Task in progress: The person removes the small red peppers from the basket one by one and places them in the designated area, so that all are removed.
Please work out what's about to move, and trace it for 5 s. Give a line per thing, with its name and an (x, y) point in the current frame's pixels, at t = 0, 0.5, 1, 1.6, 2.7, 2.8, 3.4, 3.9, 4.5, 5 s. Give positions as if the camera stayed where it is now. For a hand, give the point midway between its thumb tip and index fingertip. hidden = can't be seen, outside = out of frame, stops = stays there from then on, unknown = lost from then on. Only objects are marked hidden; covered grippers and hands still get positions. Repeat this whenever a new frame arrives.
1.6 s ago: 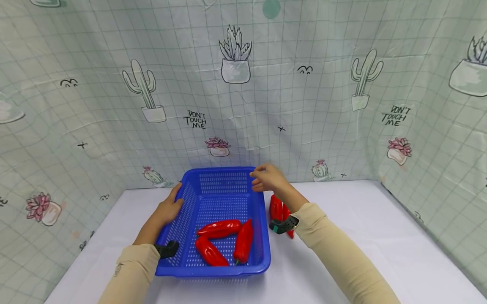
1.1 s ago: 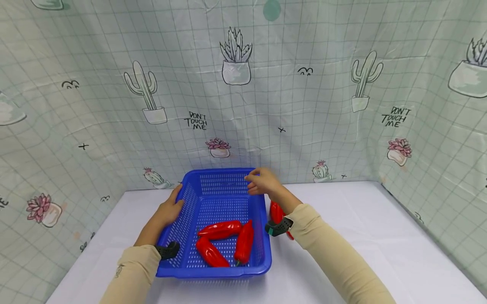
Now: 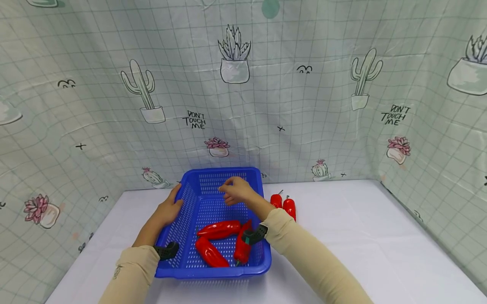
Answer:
red pepper: (221, 230) (221, 230) (221, 230) (221, 230) (221, 230) (221, 230) (227, 238) (217, 224) (212, 228) (203, 212)
right hand: (223, 187) (216, 187) (205, 190) (200, 194) unknown

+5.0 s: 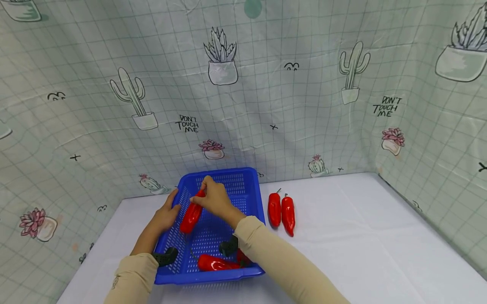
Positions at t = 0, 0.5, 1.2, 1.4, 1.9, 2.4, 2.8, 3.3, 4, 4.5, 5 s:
red pepper: (193, 214) (203, 223) (206, 241) (208, 236) (203, 222) (203, 217) (203, 215) (199, 214) (202, 211) (206, 204) (209, 200)
right hand: (200, 193) (206, 213) (192, 226) (194, 224) (193, 208) (195, 205) (197, 202) (194, 200) (197, 197) (203, 188) (207, 183)

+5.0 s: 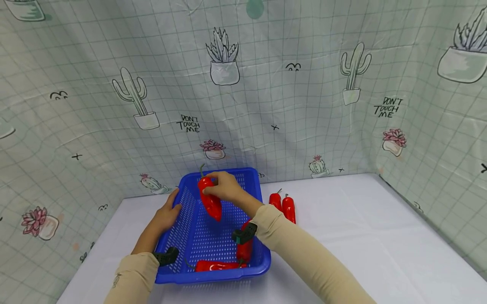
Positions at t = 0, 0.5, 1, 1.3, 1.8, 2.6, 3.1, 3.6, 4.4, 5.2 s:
red pepper: (210, 199) (215, 196) (219, 194) (221, 193) (229, 190) (246, 185) (259, 186) (268, 187) (290, 193) (298, 199)
right hand: (208, 183) (212, 180) (216, 174) (218, 176) (225, 174) (244, 168) (256, 168) (266, 170) (286, 176) (295, 182)

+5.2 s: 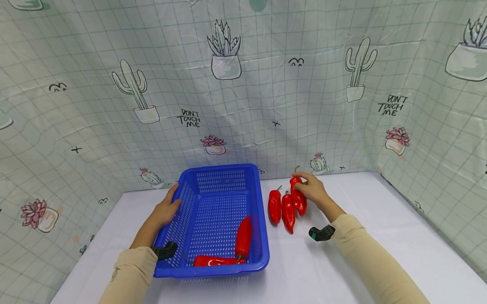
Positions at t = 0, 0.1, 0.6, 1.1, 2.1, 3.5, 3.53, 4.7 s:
red pepper: (298, 197) (298, 197) (299, 201) (297, 204) (290, 204) stops
right hand: (295, 179) (296, 180) (298, 184) (298, 188) (306, 171) (294, 154) (293, 154) (261, 163)

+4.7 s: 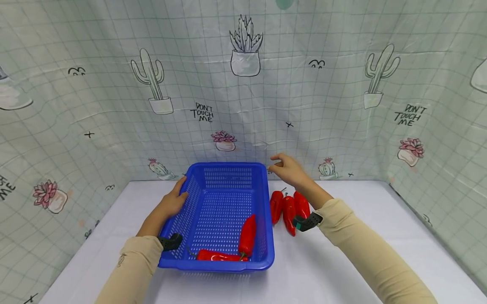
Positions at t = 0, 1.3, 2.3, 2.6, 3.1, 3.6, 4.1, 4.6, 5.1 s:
right hand: (270, 163) (241, 178) (218, 200) (216, 209) (223, 223) (234, 232) (241, 237) (245, 242) (249, 238)

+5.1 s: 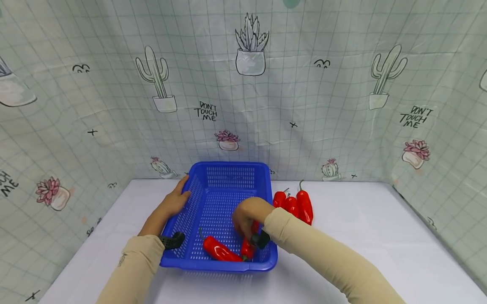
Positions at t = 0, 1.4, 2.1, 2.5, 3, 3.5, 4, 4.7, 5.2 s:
red pepper: (250, 241) (231, 212) (231, 202) (233, 198) (236, 191) (241, 184) (256, 179) (283, 179) (291, 182)
right hand: (252, 238) (220, 203) (222, 191) (227, 186) (229, 179) (236, 171) (250, 166) (278, 165) (287, 169)

